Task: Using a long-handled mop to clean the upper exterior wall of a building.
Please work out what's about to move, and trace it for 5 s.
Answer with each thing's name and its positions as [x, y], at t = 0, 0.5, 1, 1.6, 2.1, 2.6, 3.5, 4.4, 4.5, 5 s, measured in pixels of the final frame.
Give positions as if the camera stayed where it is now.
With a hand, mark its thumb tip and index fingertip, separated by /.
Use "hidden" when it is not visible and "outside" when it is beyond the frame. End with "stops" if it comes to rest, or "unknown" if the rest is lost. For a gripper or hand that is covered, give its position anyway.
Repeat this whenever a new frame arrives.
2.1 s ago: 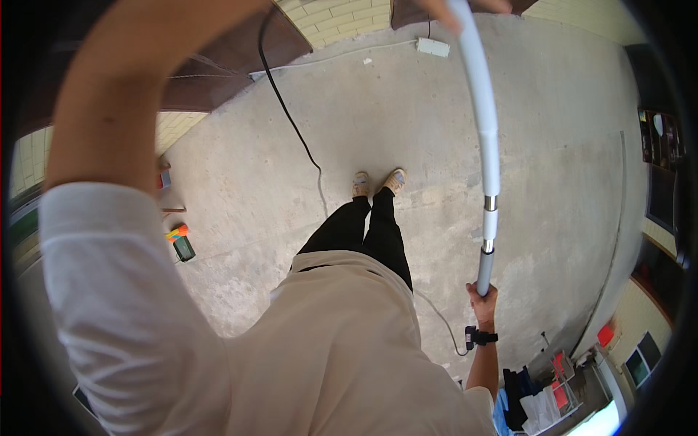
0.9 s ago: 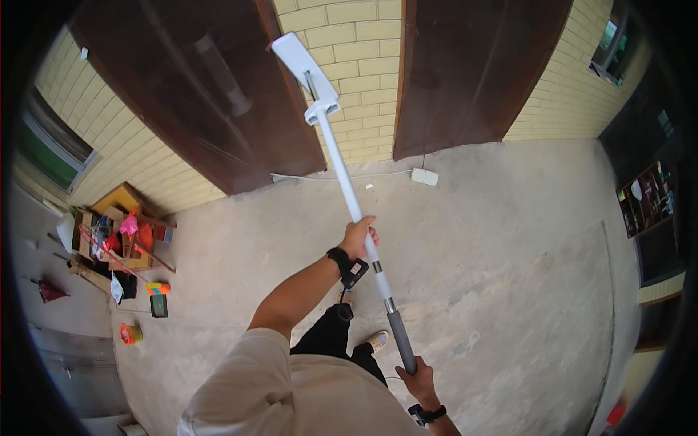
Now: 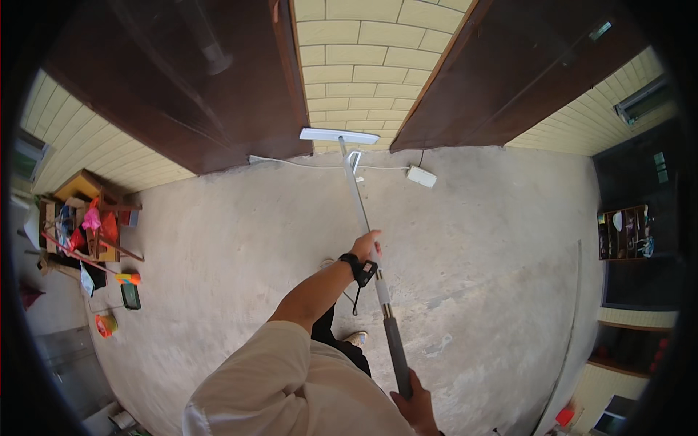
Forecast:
long-handled flat mop: [365, 231] [410, 248] [392, 237] [404, 242] [390, 231] [368, 213] [394, 160] [413, 151] [418, 142] [404, 189]
left hand: [379, 231]/[375, 238] [440, 280]/[433, 291] [402, 248]/[395, 254] [441, 271]/[432, 280] [410, 258]/[401, 261] [441, 253]/[436, 253] [464, 208]/[452, 196] [466, 206]/[457, 198] [479, 194]/[467, 180] [444, 227]/[437, 227]
right hand: [394, 395]/[412, 371] outside [411, 407]/[416, 401] outside outside/[406, 429] [409, 426]/[415, 420] [419, 408]/[423, 405] [416, 405]/[419, 403] [421, 399]/[423, 396] [406, 414]/[408, 409]

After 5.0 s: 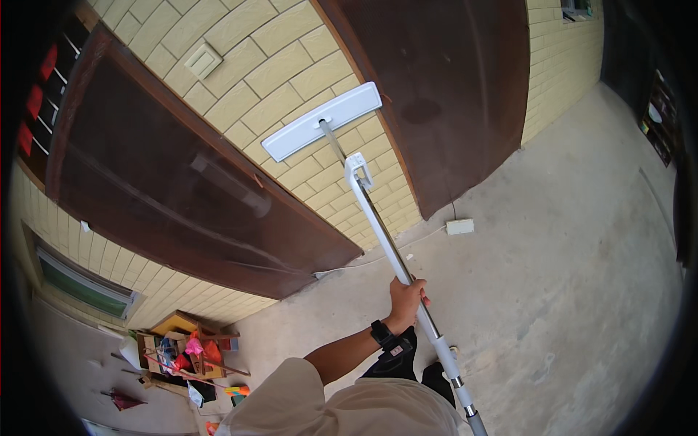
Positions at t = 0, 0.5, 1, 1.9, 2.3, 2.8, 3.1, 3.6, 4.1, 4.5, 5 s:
long-handled flat mop: [397, 262] [390, 241] [413, 279] [383, 158] [386, 188] [287, 32] [307, 113] [232, 10] [363, 77] outside [316, 65]
left hand: [424, 279]/[418, 281] [420, 260]/[412, 253] [430, 288]/[428, 291] [403, 176]/[395, 174] [405, 209]/[400, 205] [290, 8]/[293, 8] [304, 98]/[294, 89] outside [379, 62]/[365, 56] outside [306, 29]/[294, 18]
right hand: outside outside/[485, 431] outside [517, 401]/[522, 397] [495, 413]/[500, 411] [472, 362]/[483, 356] [480, 359]/[485, 352] [460, 319]/[466, 302] [474, 352]/[477, 352] [469, 298]/[465, 295] [457, 298]/[467, 293]

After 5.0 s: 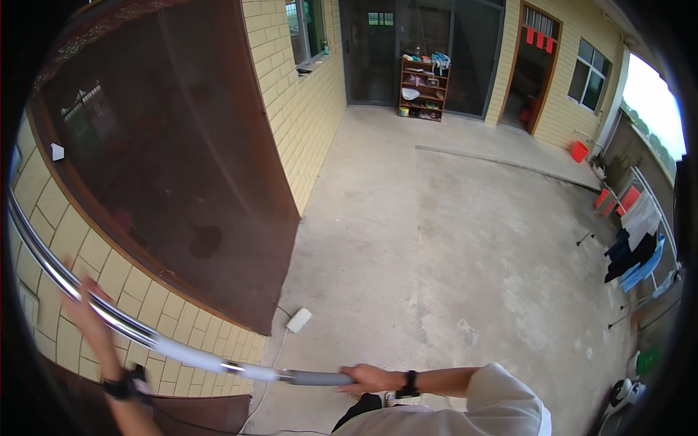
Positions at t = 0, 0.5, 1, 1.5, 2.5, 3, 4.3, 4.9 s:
long-handled flat mop: [104, 308] [65, 258] [130, 292] [162, 289] [278, 330] [338, 354] [340, 354] [317, 373]
left hand: [79, 273]/[66, 257] [50, 207]/[43, 196] [111, 248]/[97, 243] [164, 270]/[144, 260] [306, 325]/[297, 328] [350, 335]/[350, 336] [354, 337]/[357, 342] [333, 355]/[335, 356]
right hand: [339, 392]/[343, 381] [322, 387]/[320, 375] [376, 377]/[371, 367] [389, 367]/[392, 360] [483, 331]/[482, 330] [520, 226]/[513, 229] [489, 221]/[486, 220] [462, 248]/[459, 245]

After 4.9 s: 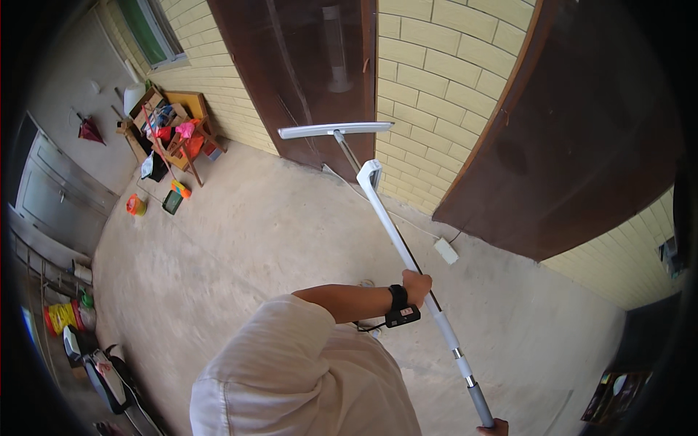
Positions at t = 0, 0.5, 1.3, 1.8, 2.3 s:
long-handled flat mop: [410, 263] [402, 259] [427, 275] [456, 272] [395, 238]
left hand: [426, 283]/[424, 285] [423, 269]/[415, 272] [440, 271]/[437, 275] [467, 271]/[466, 276] [407, 238]/[406, 242]
right hand: [483, 427]/[487, 425] [483, 420]/[490, 417] [543, 424]/[548, 416] [609, 361]/[618, 355] [527, 329]/[531, 315]

